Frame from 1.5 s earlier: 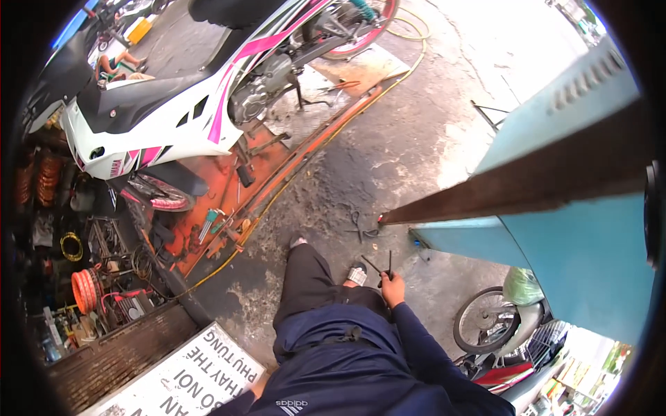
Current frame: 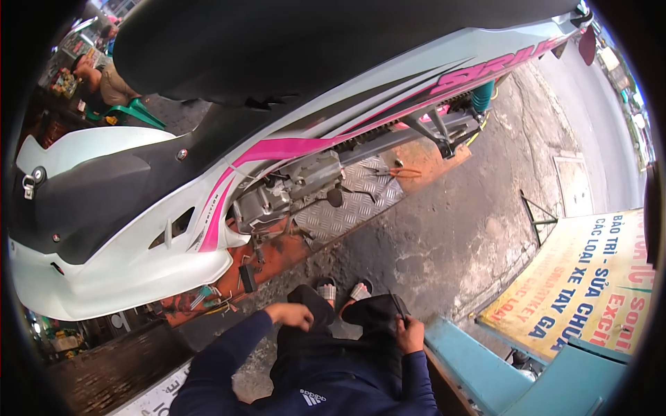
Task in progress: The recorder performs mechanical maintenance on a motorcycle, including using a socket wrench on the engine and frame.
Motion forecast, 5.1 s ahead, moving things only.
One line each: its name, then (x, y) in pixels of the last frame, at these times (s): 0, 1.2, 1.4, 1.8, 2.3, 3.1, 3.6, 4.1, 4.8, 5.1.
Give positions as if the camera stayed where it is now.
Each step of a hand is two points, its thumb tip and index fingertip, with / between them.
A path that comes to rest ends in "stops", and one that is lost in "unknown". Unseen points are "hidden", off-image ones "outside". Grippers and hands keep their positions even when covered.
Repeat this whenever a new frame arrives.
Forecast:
black T-handle socket wrench: (400, 310) (353, 234) (349, 232) (347, 234) (347, 239) (351, 259) (368, 252) (368, 252) (364, 243) (363, 246)
left hand: (306, 329)/(307, 324) (350, 208)/(349, 191) (347, 204)/(345, 192) (338, 209)/(333, 199) (334, 208)/(338, 197) (336, 218)/(343, 214) (338, 216)/(339, 215) (338, 216)/(341, 215) (344, 218)/(343, 213) (347, 245)/(346, 236)
right hand: (396, 318)/(401, 317) (374, 276)/(373, 267) (370, 276)/(369, 269) (369, 276)/(372, 269) (367, 280)/(368, 272) (380, 286)/(360, 278) (382, 291)/(388, 285) (386, 294)/(394, 288) (380, 286)/(382, 276) (390, 284)/(392, 274)

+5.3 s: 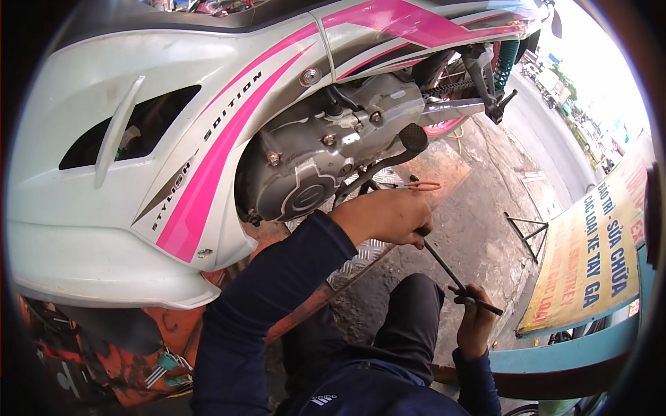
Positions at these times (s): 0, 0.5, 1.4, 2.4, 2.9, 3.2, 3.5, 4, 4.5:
black T-handle socket wrench: (435, 254) (433, 255) (438, 237) (434, 261) (433, 252) (428, 262) (434, 256) (434, 258) (430, 262)
left hand: (417, 249)/(414, 233) (421, 253)/(412, 233) (422, 258)/(405, 227) (422, 250)/(392, 225) (421, 249)/(393, 222) stops
right hand: (470, 296)/(469, 286) (460, 312)/(470, 290) (465, 284)/(468, 287) (488, 304)/(480, 297) (477, 290)/(449, 301) (475, 306)/(498, 285) (458, 305)/(479, 286) (456, 287)/(466, 284) (448, 295)/(459, 301)

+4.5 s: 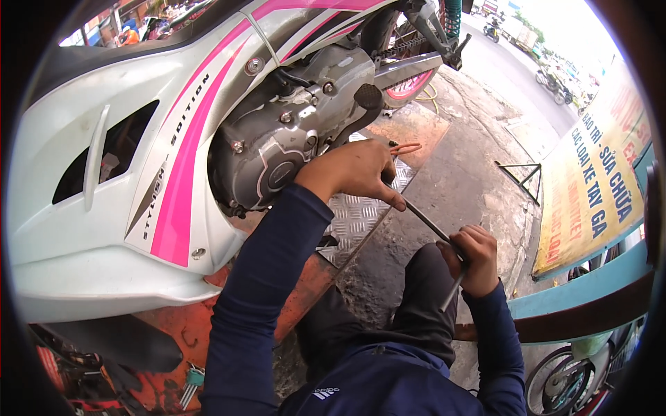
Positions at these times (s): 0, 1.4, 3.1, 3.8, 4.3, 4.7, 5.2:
black T-handle socket wrench: (421, 216) (454, 162) (439, 255) hidden hidden (437, 247) (437, 247)
footrest bar with rubber pegs and side stand: hidden (269, 311) (269, 311) (269, 311) (244, 300) (248, 290) (282, 258)
left hand: (401, 204)/(375, 181) (489, 246)/(508, 193) (266, 251)/(277, 253) (278, 264)/(280, 262) (228, 332)/(228, 334) (241, 313)/(248, 308) (288, 284)/(292, 280)
right hand: (448, 245)/(460, 249) (486, 215)/(490, 204) (432, 277)/(436, 273) (363, 115)/(381, 93) (393, 166)/(388, 162) (344, 229)/(340, 220) (361, 202)/(360, 187)

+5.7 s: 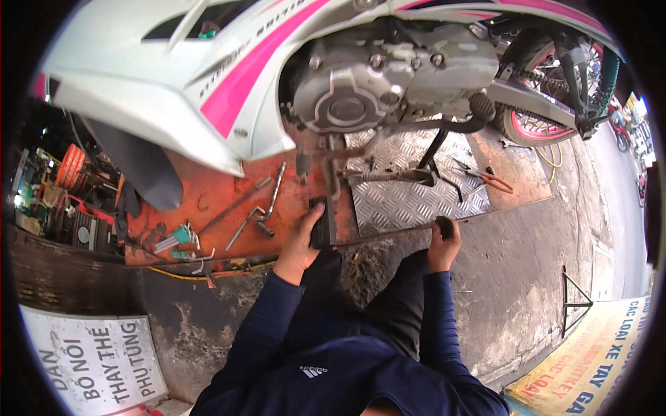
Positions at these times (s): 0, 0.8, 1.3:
footrest bar with rubber pegs and side stand: (331, 187) (317, 216) hidden
left hand: (316, 205)/(329, 212) (212, 355)/(214, 354) (422, 261)/(404, 264)
right hand: (436, 223)/(440, 219) (419, 368)/(424, 369) (508, 352)/(508, 353)

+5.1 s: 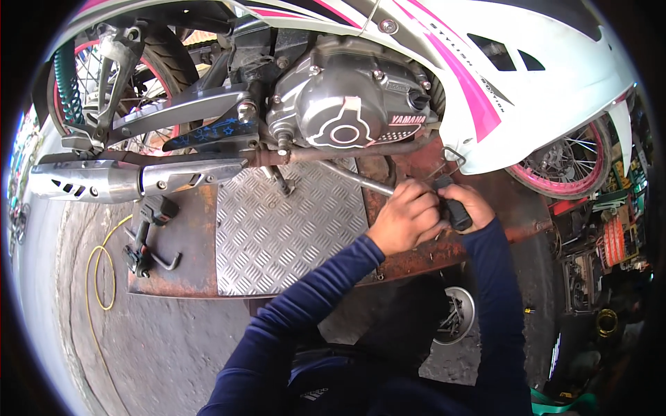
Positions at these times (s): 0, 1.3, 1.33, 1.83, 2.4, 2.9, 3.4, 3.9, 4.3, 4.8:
footrest bar with rubber pegs and side stand: (447, 194) (423, 175) (425, 175) (441, 160) (419, 149) (409, 167) (364, 194) (305, 189) (325, 186) (303, 193)
chrome rear brake pedal: (364, 182) (365, 178) (366, 178) (371, 182) (372, 178) (369, 186) (369, 184) (362, 174) (354, 164) (355, 159)
left hand: (439, 227)/(437, 216) (432, 215)/(435, 201) (431, 216)/(435, 202) (430, 222)/(436, 209) (435, 222)/(442, 208) (429, 226)/(436, 214) (412, 225)/(417, 208) (434, 218)/(437, 207) (446, 226)/(448, 210) (459, 239)/(462, 218)
right hand: (445, 184)/(437, 188) (419, 152)/(411, 157) (421, 153)/(413, 158) (447, 143)/(435, 151) (427, 129)/(419, 138) (417, 162)/(406, 165) (383, 188)/(378, 190) (301, 183)/(306, 184) (325, 175)/(329, 170) (299, 173)/(311, 177)

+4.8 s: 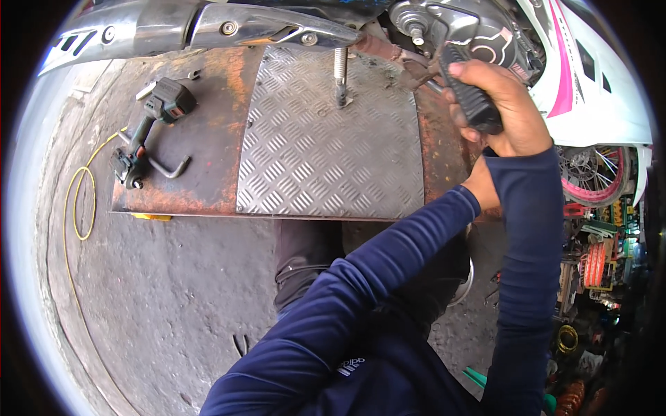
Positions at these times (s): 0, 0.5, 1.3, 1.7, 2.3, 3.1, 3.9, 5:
footrest bar with rubber pegs and side stand: (463, 83) (454, 96) (483, 61) stops
chrome rear brake pedal: (436, 87) (501, 99) (471, 92) (471, 92) hidden hidden hidden hidden
left hand: (528, 193)/(531, 176) (536, 142)/(535, 133) (361, 184)/(360, 190) (390, 264)/(392, 258) outside (41, 297)/(41, 287) (124, 4)/(127, 5) (406, 1)/(410, 8)
right hand: (457, 63)/(451, 76) (428, 54)/(419, 73) (435, 261)/(437, 255) (471, 234)/(468, 238) (381, 253)/(387, 258) (114, 182)/(125, 162) unknown

